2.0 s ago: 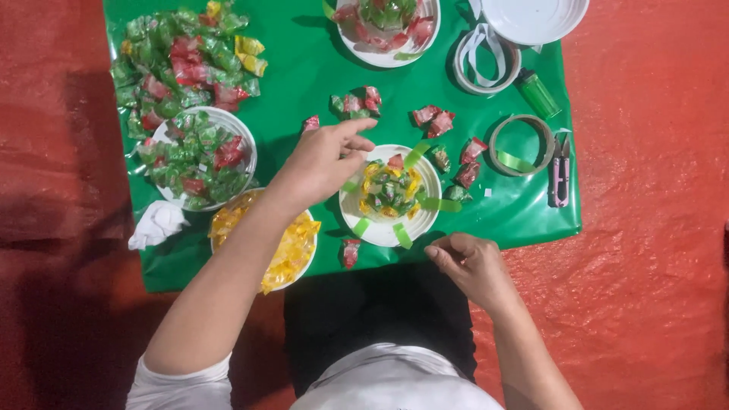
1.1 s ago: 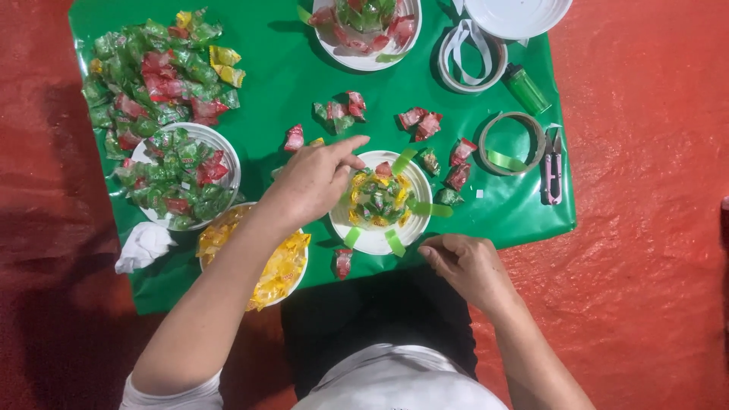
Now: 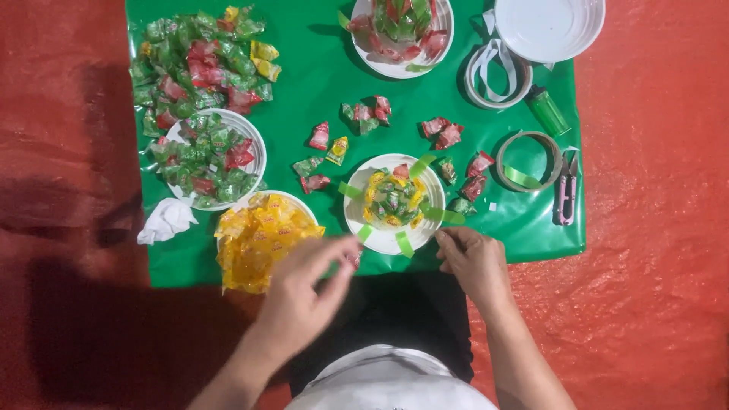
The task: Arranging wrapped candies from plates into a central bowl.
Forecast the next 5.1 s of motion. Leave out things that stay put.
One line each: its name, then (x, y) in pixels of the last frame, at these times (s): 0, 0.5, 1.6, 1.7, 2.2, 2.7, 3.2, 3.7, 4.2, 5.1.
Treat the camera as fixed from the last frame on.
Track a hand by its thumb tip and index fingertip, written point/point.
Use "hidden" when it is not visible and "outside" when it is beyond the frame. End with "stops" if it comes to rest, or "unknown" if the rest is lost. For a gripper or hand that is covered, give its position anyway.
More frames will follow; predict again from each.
left hand: (351, 269)/(360, 243) (401, 332)/(415, 311) (406, 310)/(405, 308) (407, 312)/(406, 308) (402, 309)/(403, 304) (405, 325)/(407, 317) (363, 326)/(363, 314) (363, 282)/(356, 268) (373, 280)/(364, 269) (278, 294)/(267, 289)
right hand: (440, 237)/(439, 239) (435, 233)/(433, 232) (416, 279)/(424, 262) (414, 279)/(423, 255) (410, 273)/(413, 265) (419, 263)/(428, 260) (407, 280)/(417, 274) (391, 295)/(394, 286) (397, 283)/(399, 277) (416, 261)/(419, 261)

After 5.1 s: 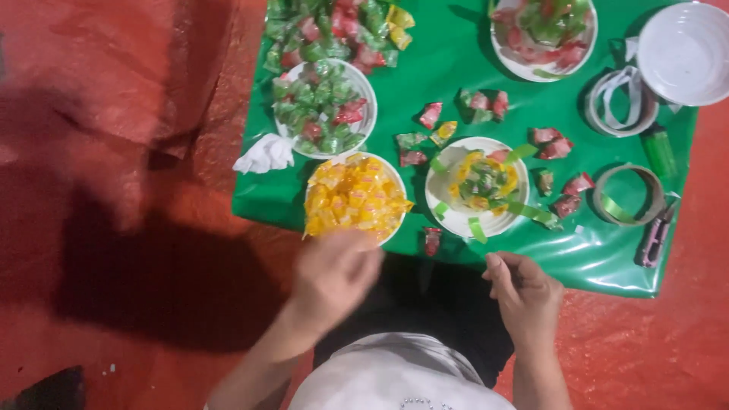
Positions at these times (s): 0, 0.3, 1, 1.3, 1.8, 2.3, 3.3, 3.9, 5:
green wrapped candy: hidden hidden hidden hidden (348, 143) (444, 246) (469, 268) (478, 259) (472, 252)
left hand: (371, 251)/(371, 241) (315, 209)/(315, 176) (345, 156)/(354, 136) (350, 157)/(351, 141) (346, 145)/(351, 135) (428, 250)/(446, 238) (454, 273)/(468, 259) (474, 271)/(475, 251) (464, 250)/(472, 239)
right hand: (493, 260)/(493, 261) (429, 264)/(429, 253) (413, 272)/(410, 260) (413, 275)/(406, 265) (416, 281)/(410, 271) (441, 276)/(449, 258) (466, 274)/(472, 264) (479, 268)/(490, 256) (472, 260)/(481, 252)

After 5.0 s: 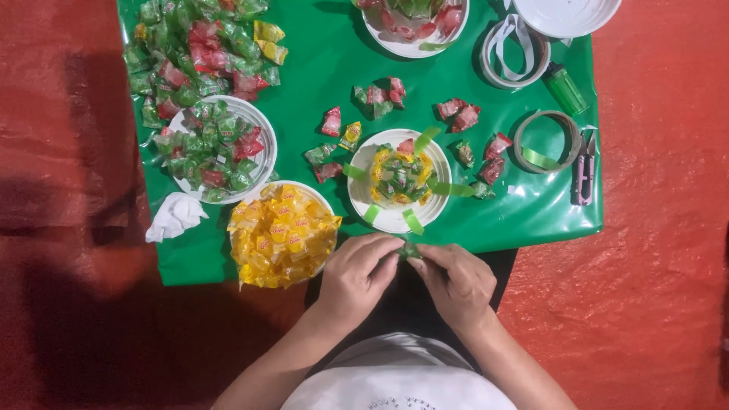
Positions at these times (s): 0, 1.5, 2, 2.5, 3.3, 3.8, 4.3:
green wrapped candy: (410, 251) (388, 209) stops
left hand: (400, 252)/(404, 239) (369, 207)/(371, 180) (360, 201)/(369, 167) (359, 204)/(370, 170) (356, 206)/(371, 171) stops
right hand: (416, 256)/(420, 247) (393, 209)/(395, 214) (393, 210)/(394, 214) (391, 209)/(395, 216) (397, 211)/(397, 210) (400, 210)/(400, 216) (398, 210)/(401, 215)

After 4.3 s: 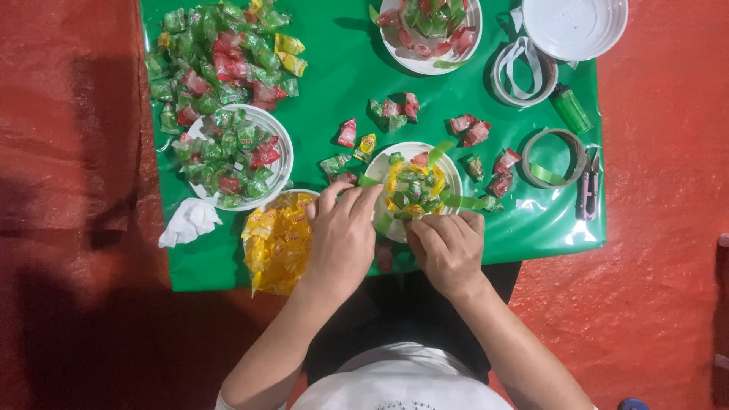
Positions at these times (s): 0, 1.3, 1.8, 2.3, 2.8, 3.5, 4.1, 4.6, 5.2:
left hand: (366, 216)/(383, 183) (370, 200)/(381, 167) (363, 186)/(376, 163) (361, 184)/(375, 164) (355, 180)/(367, 166) (364, 175)/(364, 173) (367, 186)/(364, 185) (359, 192)/(366, 193) (367, 194)/(378, 186)
right hand: (410, 219)/(413, 223) (462, 236)/(470, 236) (459, 228)/(474, 231) (467, 228)/(479, 232) (470, 226)/(481, 231) (470, 225)/(480, 230) stops

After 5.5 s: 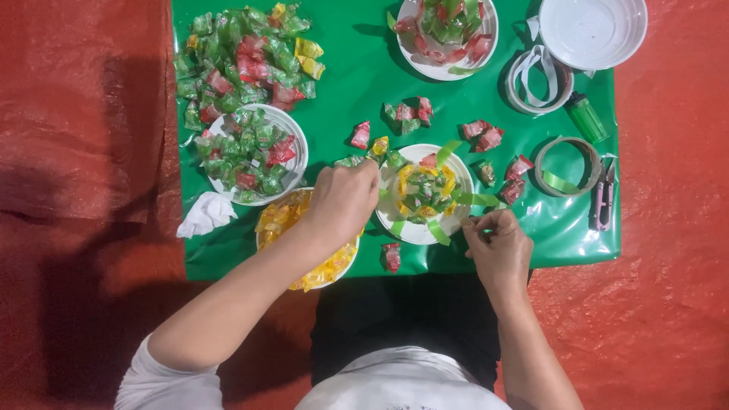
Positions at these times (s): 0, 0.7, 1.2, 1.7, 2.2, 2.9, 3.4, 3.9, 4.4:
left hand: (373, 185)/(368, 187) (373, 195)/(376, 196) (370, 202)/(376, 184) (368, 202)/(373, 194) (377, 196)/(374, 201) (376, 203)/(381, 202) (367, 213)/(382, 186) (380, 162)/(394, 154) (384, 169)/(400, 157)

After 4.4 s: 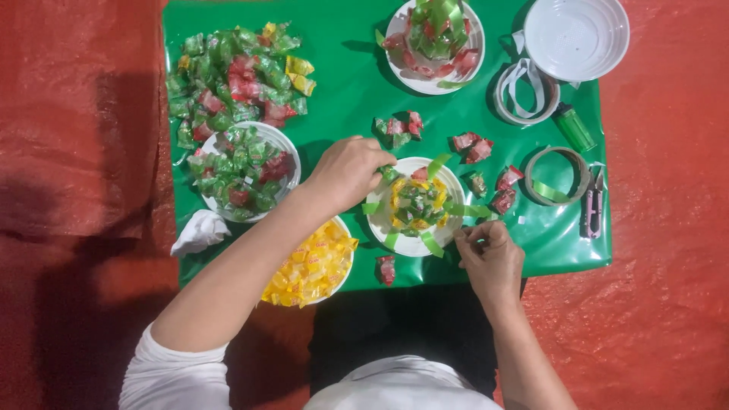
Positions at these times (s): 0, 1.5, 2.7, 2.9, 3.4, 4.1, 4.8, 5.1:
white plate with yellow and green candy tower and ribbons: (416, 206) (414, 210) (407, 213) (404, 212) (395, 209) stops
green wrapped candy: (388, 174) (384, 188) (379, 208) (379, 208) (377, 203) (373, 205) (357, 200) (357, 200)
left hand: (374, 177)/(389, 165) (375, 195)/(387, 182) (368, 217)/(382, 198) (368, 212)/(383, 198) (365, 213)/(376, 196) (362, 215)/(369, 200) (302, 211)/(305, 186) (241, 230)/(240, 204)
right hand: (459, 238)/(472, 243) (471, 228)/(481, 230) (477, 216)/(472, 209) (477, 216)/(475, 210) (474, 216)/(474, 213) stops

